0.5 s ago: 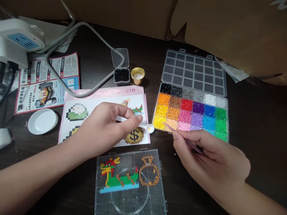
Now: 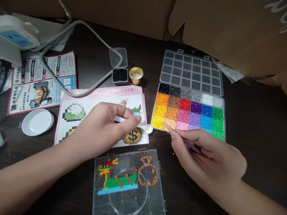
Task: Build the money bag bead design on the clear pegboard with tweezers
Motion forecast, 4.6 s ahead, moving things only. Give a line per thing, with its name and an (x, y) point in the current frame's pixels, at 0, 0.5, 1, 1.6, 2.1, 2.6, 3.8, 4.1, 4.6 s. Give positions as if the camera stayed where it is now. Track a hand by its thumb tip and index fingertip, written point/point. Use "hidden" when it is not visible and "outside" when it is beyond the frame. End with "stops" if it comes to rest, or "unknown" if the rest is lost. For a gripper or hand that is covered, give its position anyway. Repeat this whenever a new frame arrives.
pink tweezers: (183, 139) (183, 138) (179, 144) (177, 138) (176, 138) (176, 138) (177, 137) (177, 137) (170, 146)
right hand: (175, 133)/(177, 138) (176, 135)/(179, 142) (171, 141)/(173, 141) (170, 136)/(173, 139) (171, 135)/(172, 136) (170, 134)/(172, 137) (170, 136)/(174, 140) (171, 135)/(172, 139) (167, 144)/(169, 145)

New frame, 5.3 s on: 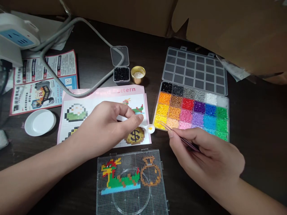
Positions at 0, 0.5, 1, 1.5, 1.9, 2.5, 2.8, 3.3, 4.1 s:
small white plastic spoon: (144, 127) (145, 127) (145, 127) (145, 127) (138, 123) (138, 125) (140, 132) (137, 131) (136, 134)
pink tweezers: (179, 137) (178, 136) (178, 137) (177, 144) (162, 155) (161, 151) (168, 146) (172, 138) (171, 139)
left hand: (143, 119)/(136, 131) (143, 120)/(135, 132) (143, 120)/(134, 132) (145, 120)/(135, 129) (138, 114)/(127, 124) (135, 116)/(126, 126) (139, 125)/(130, 131) (137, 124)/(126, 130) (136, 126)/(126, 130)
right hand: (174, 133)/(175, 139) (172, 133)/(174, 138) (171, 133)/(174, 139) (171, 141)/(173, 145) (157, 154)/(159, 155) (154, 150)/(155, 154) (162, 146)/(163, 145) (166, 138)/(166, 137) (165, 137)/(166, 141)

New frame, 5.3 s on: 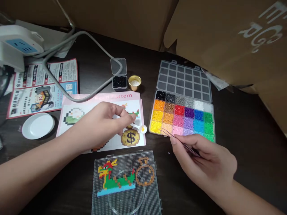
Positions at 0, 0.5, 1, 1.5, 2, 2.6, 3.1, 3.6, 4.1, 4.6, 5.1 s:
pink tweezers: (181, 143) (178, 143) (169, 146) (178, 143) (179, 142) (179, 144) (174, 156) (201, 143) (172, 140) (177, 145) (176, 145)
left hand: (136, 118)/(123, 129) (138, 118)/(124, 130) (139, 122)/(126, 133) (139, 121)/(126, 133) (138, 120)/(126, 132) (140, 122)/(122, 136) (139, 124)/(124, 134) (133, 119)/(121, 134) (137, 120)/(124, 133) (136, 122)/(123, 135) (138, 119)/(123, 133)
right hand: (173, 142)/(175, 143) (172, 142)/(174, 143) (164, 147)/(166, 147) (171, 142)/(172, 143) (172, 142)/(174, 145) (186, 149)/(180, 146) (170, 157)/(171, 159) (196, 141)/(193, 137) (173, 147)/(170, 152) (172, 148)/(171, 144) (171, 147)/(170, 144)

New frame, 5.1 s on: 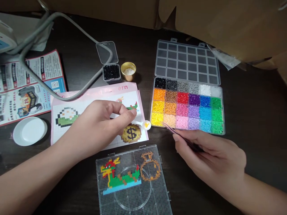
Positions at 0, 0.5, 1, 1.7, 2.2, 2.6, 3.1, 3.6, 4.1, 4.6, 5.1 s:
pink tweezers: (183, 137) (181, 137) (173, 142) (189, 140) (191, 140) (188, 140) (188, 140) (187, 140) (187, 141) (179, 142) (184, 137)
left hand: (137, 113)/(122, 130) (137, 113)/(122, 131) (139, 114)/(125, 130) (139, 116)/(125, 130) (138, 115)/(126, 130) (137, 116)/(125, 130) (137, 117)/(126, 130) (136, 118)/(127, 130) (136, 118)/(127, 130) (138, 116)/(126, 131) (137, 116)/(129, 129)
right hand: (177, 139)/(176, 136) (177, 139)/(176, 138) (168, 144)/(166, 145) (180, 137)/(179, 136) (181, 136)/(180, 137) (179, 133)/(180, 138) (179, 134)/(181, 141) (180, 134)/(183, 145) (181, 136)/(182, 145) (171, 142)/(169, 138) (177, 137)/(176, 136)

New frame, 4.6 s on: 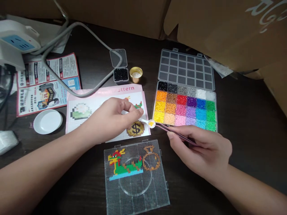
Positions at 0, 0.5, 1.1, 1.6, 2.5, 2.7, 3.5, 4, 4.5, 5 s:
pink tweezers: (177, 134) (181, 131) (181, 131) (183, 132) (175, 135) (176, 136) (181, 131) (181, 131) (178, 133) (180, 130)
right hand: (170, 135)/(169, 132) (175, 131)/(175, 130) (176, 131)/(174, 130) (176, 133)/(175, 131) (170, 136)/(170, 135) (170, 136)/(170, 134) (174, 130)/(175, 132) (174, 131)/(175, 131) (173, 134)/(172, 132) (174, 129)/(174, 130)

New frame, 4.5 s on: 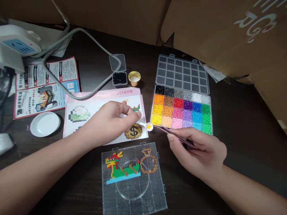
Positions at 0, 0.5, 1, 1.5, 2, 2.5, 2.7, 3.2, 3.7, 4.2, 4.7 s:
left hand: (141, 117)/(132, 128) (141, 116)/(130, 128) (141, 116)/(131, 128) (141, 114)/(130, 125) stops
right hand: (170, 137)/(170, 135) (171, 132)/(171, 133) (171, 133)/(171, 134) (172, 131)/(171, 132) (169, 131)/(167, 131) (170, 135)/(168, 135) (170, 136)/(169, 135) (169, 133)/(168, 133) stops

